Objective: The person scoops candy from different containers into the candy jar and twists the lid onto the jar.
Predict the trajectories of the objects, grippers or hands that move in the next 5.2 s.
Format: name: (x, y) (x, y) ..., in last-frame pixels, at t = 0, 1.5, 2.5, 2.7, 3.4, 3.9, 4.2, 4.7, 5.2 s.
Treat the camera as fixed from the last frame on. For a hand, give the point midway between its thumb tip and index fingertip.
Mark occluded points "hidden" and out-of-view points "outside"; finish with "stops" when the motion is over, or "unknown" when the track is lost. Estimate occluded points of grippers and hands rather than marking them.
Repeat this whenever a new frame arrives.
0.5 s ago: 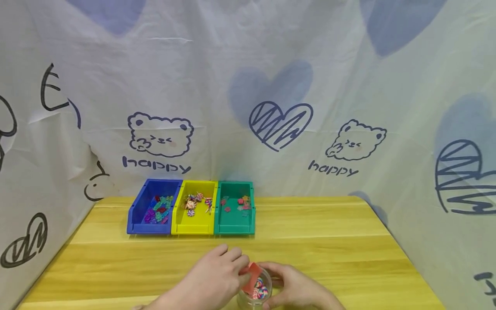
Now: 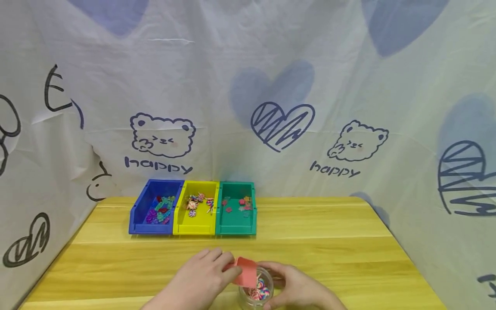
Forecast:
pink plastic scoop: (245, 271) (159, 212) (155, 222) (155, 222) (156, 223) (157, 224) (158, 224) (162, 219) (164, 214)
left hand: (239, 276) (154, 221) (149, 213) (159, 214) (161, 215) unknown
right hand: (256, 276) (251, 200) stops

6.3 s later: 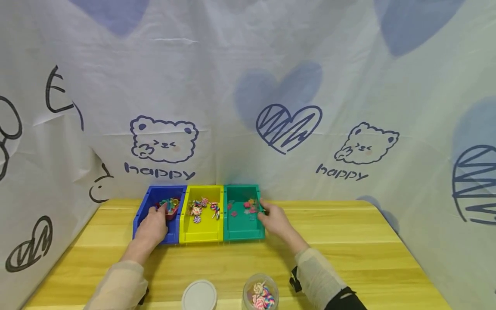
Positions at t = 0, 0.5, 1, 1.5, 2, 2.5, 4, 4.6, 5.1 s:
pink plastic scoop: (170, 212) (170, 210) (171, 208) (169, 207) (168, 204) (168, 206) (172, 200) (199, 213) (221, 238)
bunch of colorful translucent candies: (171, 205) (171, 203) (171, 202) (170, 202) (170, 200) (169, 202) (174, 200) (203, 211) (226, 237)
left hand: (168, 210) (166, 214) (165, 213) (164, 212) (164, 212) (164, 214) (167, 209) (189, 220) (205, 244)
right hand: (257, 202) (257, 202) (257, 202) (257, 202) (257, 202) (257, 201) (260, 203) (265, 243) (263, 280)

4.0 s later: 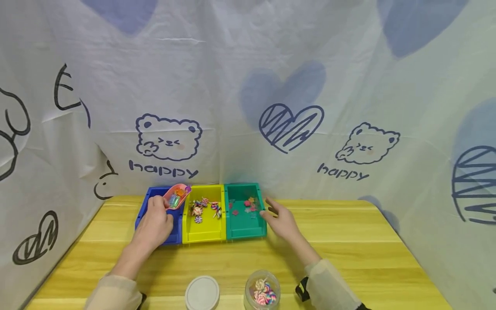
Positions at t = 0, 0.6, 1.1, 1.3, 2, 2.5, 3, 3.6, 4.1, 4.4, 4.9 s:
pink plastic scoop: (175, 197) (202, 210) (224, 235) (230, 244) (241, 271) (244, 277) (246, 276) (247, 280) (246, 280) (245, 280) (247, 276)
bunch of colorful translucent candies: (177, 197) (206, 208) (228, 233) (234, 243) (244, 271) (247, 279) (248, 278) (252, 284) (261, 288) stops
left hand: (170, 207) (193, 217) (209, 240) (213, 249) (225, 270) (228, 277) (230, 276) (233, 276) stops
right hand: (262, 202) (267, 240) (265, 277) stops

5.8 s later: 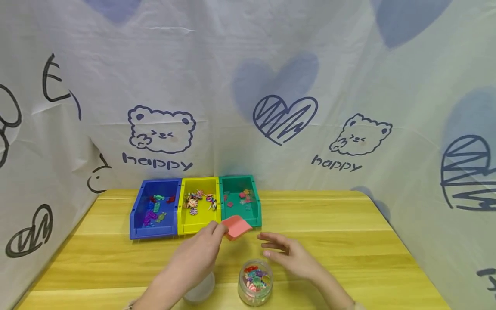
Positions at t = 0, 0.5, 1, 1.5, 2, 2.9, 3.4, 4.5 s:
pink plastic scoop: (235, 227) (236, 210) (238, 207) (241, 214) (246, 211) (249, 202) (247, 198) (246, 197)
left hand: (222, 235) (226, 215) (230, 205) (238, 207) (241, 203) (240, 199) (239, 197) (245, 202)
right hand: (259, 238) (261, 199) (257, 197) (256, 201) stops

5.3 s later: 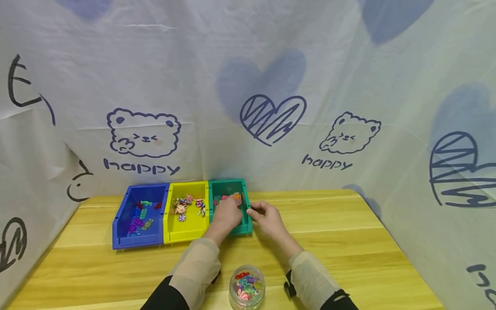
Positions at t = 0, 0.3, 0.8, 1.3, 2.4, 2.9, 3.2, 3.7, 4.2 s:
pink plastic scoop: (235, 200) (234, 198) (232, 195) (231, 192) (230, 207) (229, 243) (231, 261) (231, 277) (231, 279)
bunch of pink and orange candies: (236, 197) (235, 195) (233, 194) (231, 192) (232, 208) (230, 243) (231, 263) (231, 278) (233, 281)
left hand: (236, 204) (236, 209) (234, 206) (231, 202) (218, 216) (215, 246) (216, 263) (217, 280) (219, 279)
right hand: (247, 205) (247, 205) (247, 205) (247, 205) (254, 225) (249, 270) (248, 276) stops

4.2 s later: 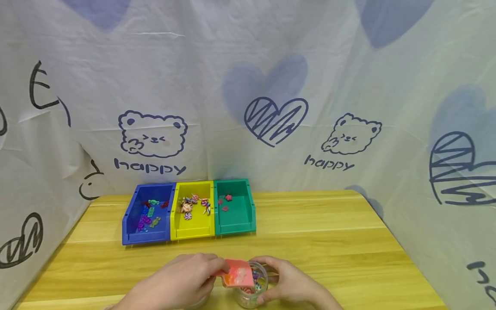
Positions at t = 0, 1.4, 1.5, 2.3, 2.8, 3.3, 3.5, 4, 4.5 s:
pink plastic scoop: (236, 273) (235, 269) (235, 266) (203, 212) (188, 205) (189, 211) (193, 215) (197, 220) (196, 220)
bunch of pink and orange candies: (237, 277) (253, 282) stops
left hand: (225, 273) (224, 266) (222, 262) (195, 219) (183, 208) (183, 214) (190, 216) stops
right hand: (251, 273) (251, 272) (251, 272) (256, 214) (251, 198) stops

